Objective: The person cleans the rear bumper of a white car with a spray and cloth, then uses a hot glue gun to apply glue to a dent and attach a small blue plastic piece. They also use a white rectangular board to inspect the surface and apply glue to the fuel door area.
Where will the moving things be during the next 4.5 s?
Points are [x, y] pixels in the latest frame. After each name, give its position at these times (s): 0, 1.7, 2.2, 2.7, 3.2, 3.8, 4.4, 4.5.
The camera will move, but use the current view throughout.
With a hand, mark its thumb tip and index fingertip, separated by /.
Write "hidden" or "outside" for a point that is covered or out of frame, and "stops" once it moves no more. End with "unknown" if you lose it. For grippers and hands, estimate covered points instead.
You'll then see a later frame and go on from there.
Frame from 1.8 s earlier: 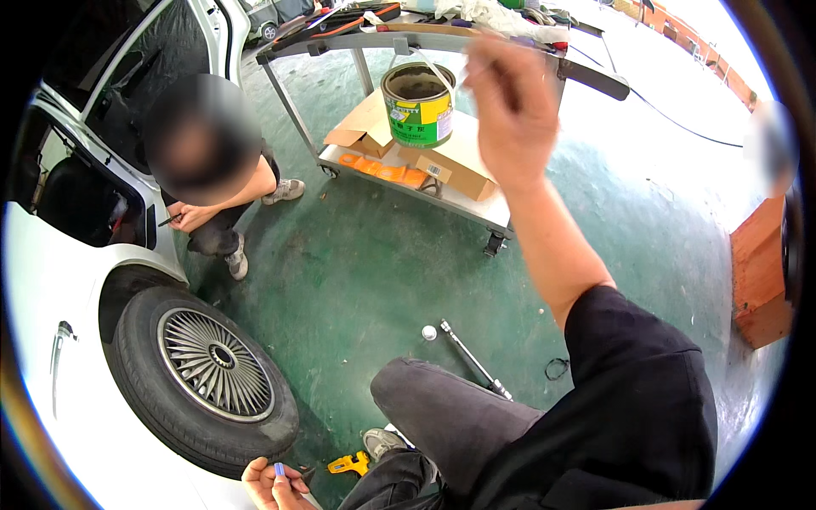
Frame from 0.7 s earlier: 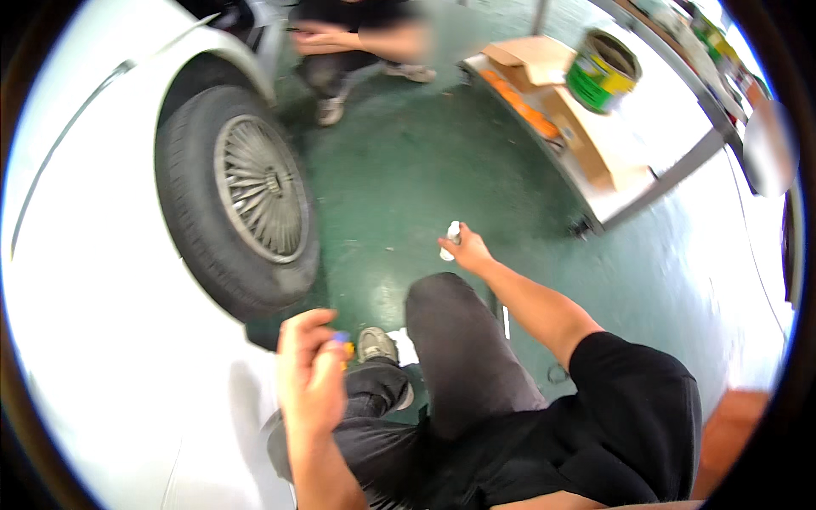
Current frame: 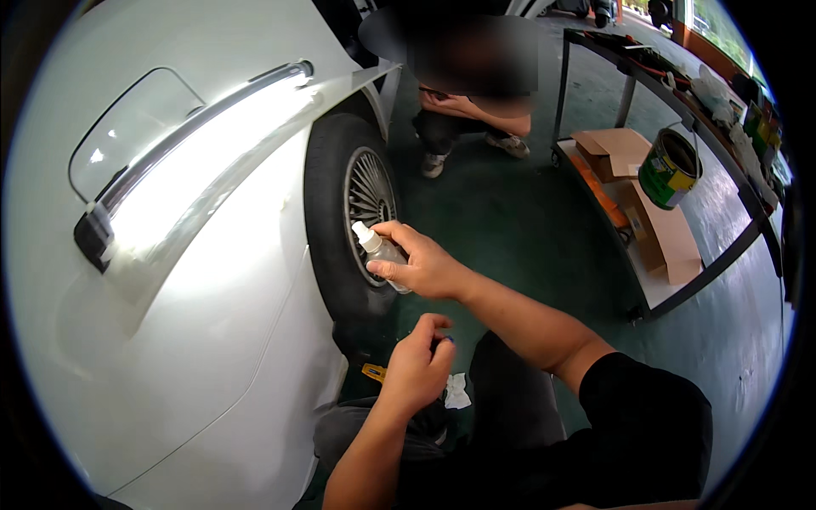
small clear spray bottle: [384, 256] [354, 278] [361, 277] stops
small blue plastic tab: [447, 339] [335, 304] [340, 302] stops
left hand: [446, 342]/[448, 326] [365, 282]/[354, 277] [371, 284]/[358, 277] stops
right hand: [377, 266]/[374, 233] [285, 192]/[286, 194] [292, 199]/[295, 197] [290, 198]/[295, 187] [295, 204]/[300, 192] [292, 196]/[287, 189] [295, 206]/[293, 198] [296, 208]/[295, 198]

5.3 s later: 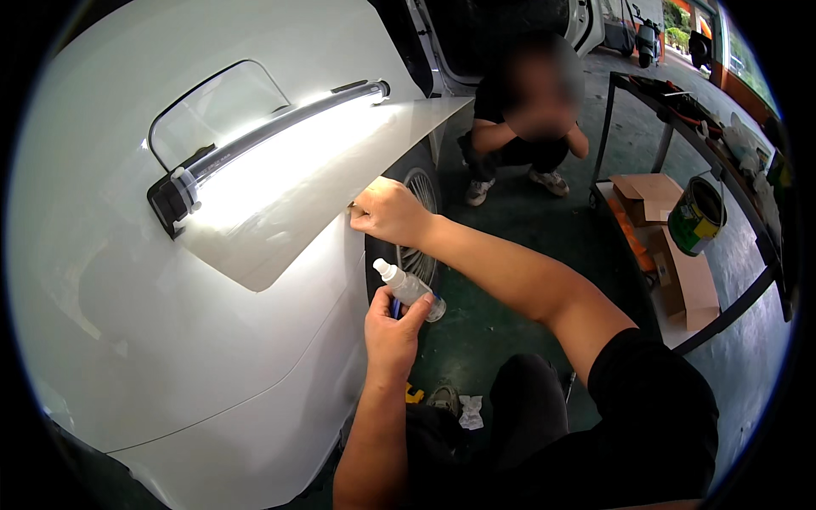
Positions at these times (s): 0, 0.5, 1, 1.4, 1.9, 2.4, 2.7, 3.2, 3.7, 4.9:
small clear spray bottle: [409, 289] [406, 290] [398, 292] [402, 290] [400, 293] [422, 303] [520, 326] [559, 344] [564, 360] [564, 360]
small blue plastic tab: [395, 307] [392, 309] [387, 312] [390, 310] [383, 313] [416, 331] [435, 341] [464, 355] hidden [447, 334]
left hand: [428, 296]/[417, 290] [426, 295]/[414, 289] [422, 297]/[409, 289] [424, 296]/[411, 290] [411, 302]/[402, 294] [435, 314]/[426, 300] [514, 351]/[501, 330] [489, 356]/[478, 342] [425, 336]/[426, 322] [463, 337]/[462, 326]
right hand: [359, 209]/[347, 197] [363, 214]/[351, 199] [362, 216]/[362, 191] [361, 204]/[367, 188] [497, 222]/[499, 215] [686, 243]/[692, 229] [532, 337]/[528, 317] [552, 344]/[555, 336] [595, 318]/[604, 306] [623, 242]/[619, 223]

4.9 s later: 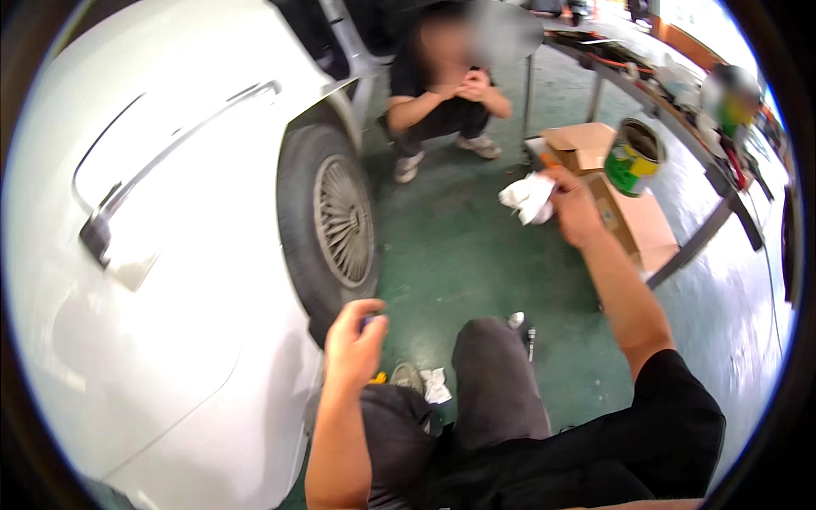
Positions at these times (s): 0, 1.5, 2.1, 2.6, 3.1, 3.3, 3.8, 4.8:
small clear spray bottle: [516, 320] [516, 320] [516, 320] [516, 320] [516, 320] [516, 320] [462, 268] [283, 227]
white wiping cloth: [528, 198] [238, 264] [252, 220] [270, 316] [317, 332] [312, 326] [360, 354] [395, 357]
left hand: [383, 321]/[382, 309] [416, 387]/[410, 377] [389, 356]/[390, 352] [273, 306]/[289, 311] [292, 314]/[297, 315] [289, 310]/[300, 319] [368, 353]/[362, 360] [404, 359]/[390, 363]
right hand: [540, 194]/[532, 176] [252, 279]/[244, 251] [261, 233]/[253, 206] [300, 336]/[282, 313] [502, 258]/[499, 249] [538, 295]/[541, 285] [450, 274]/[460, 262] [277, 250]/[260, 221]

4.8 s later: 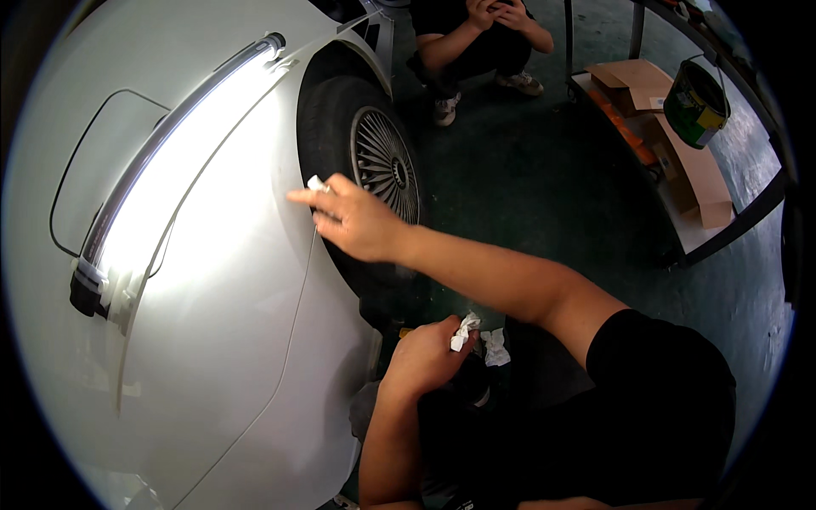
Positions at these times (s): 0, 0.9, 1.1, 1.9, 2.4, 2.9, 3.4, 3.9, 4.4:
small clear spray bottle: [324, 195] [315, 218] [316, 205] [312, 203] [309, 201] [305, 203] [306, 200] [299, 209] [298, 240]
right hand: [319, 222]/[295, 191] [320, 249]/[294, 208] [318, 241]/[291, 199] [318, 244]/[291, 198] [313, 221]/[291, 174] [310, 221]/[288, 174] [310, 216]/[289, 168] [308, 219]/[284, 169] [309, 244]/[281, 190]

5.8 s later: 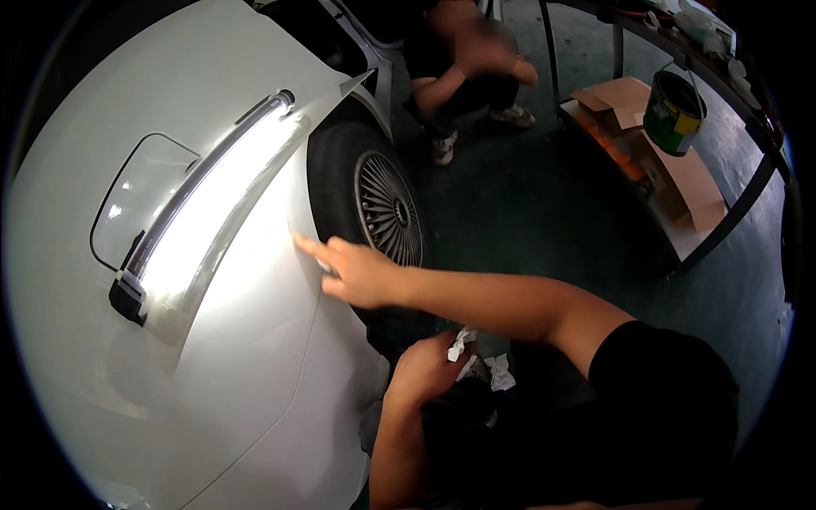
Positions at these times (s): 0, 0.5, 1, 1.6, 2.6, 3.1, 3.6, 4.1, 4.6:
small clear spray bottle: [325, 266] [551, 278] [573, 307] stops
white wiping cloth: [462, 344] [432, 348] [410, 322] [314, 172] [299, 281] [288, 274] [330, 345] [683, 113] [745, 88]
left hand: [469, 347]/[457, 345] [440, 341]/[431, 348] [389, 306]/[408, 315] [372, 303]/[379, 300] [412, 354]/[411, 336] [404, 385]/[405, 354] [386, 360]/[398, 337] [362, 322]/[378, 326] [431, 374]/[433, 364]
right hand: [335, 287]/[304, 245] [540, 285]/[544, 280] [481, 298]/[469, 272] [313, 160]/[307, 146] [305, 285]/[299, 250] [303, 310]/[292, 274] [355, 354]/[340, 343] [689, 146]/[687, 118] unknown

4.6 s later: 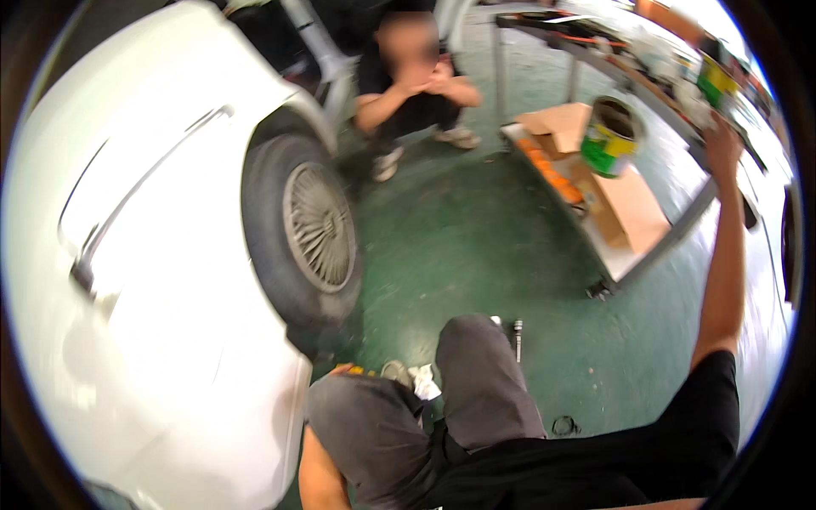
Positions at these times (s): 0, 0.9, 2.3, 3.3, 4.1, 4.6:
small blue plastic tab: hidden hidden [361, 375] [385, 390] [357, 373] hidden
left hand: [350, 379]/[353, 370] [369, 469]/[368, 465] [370, 376]/[369, 372] [392, 393]/[387, 387] [364, 372]/[362, 373] [384, 397]/[368, 396]
right hand: [707, 127]/[712, 109] [723, 92]/[733, 75] [498, 289]/[502, 269] [488, 387]/[492, 379] [360, 371]/[357, 366] [453, 310]/[464, 311]

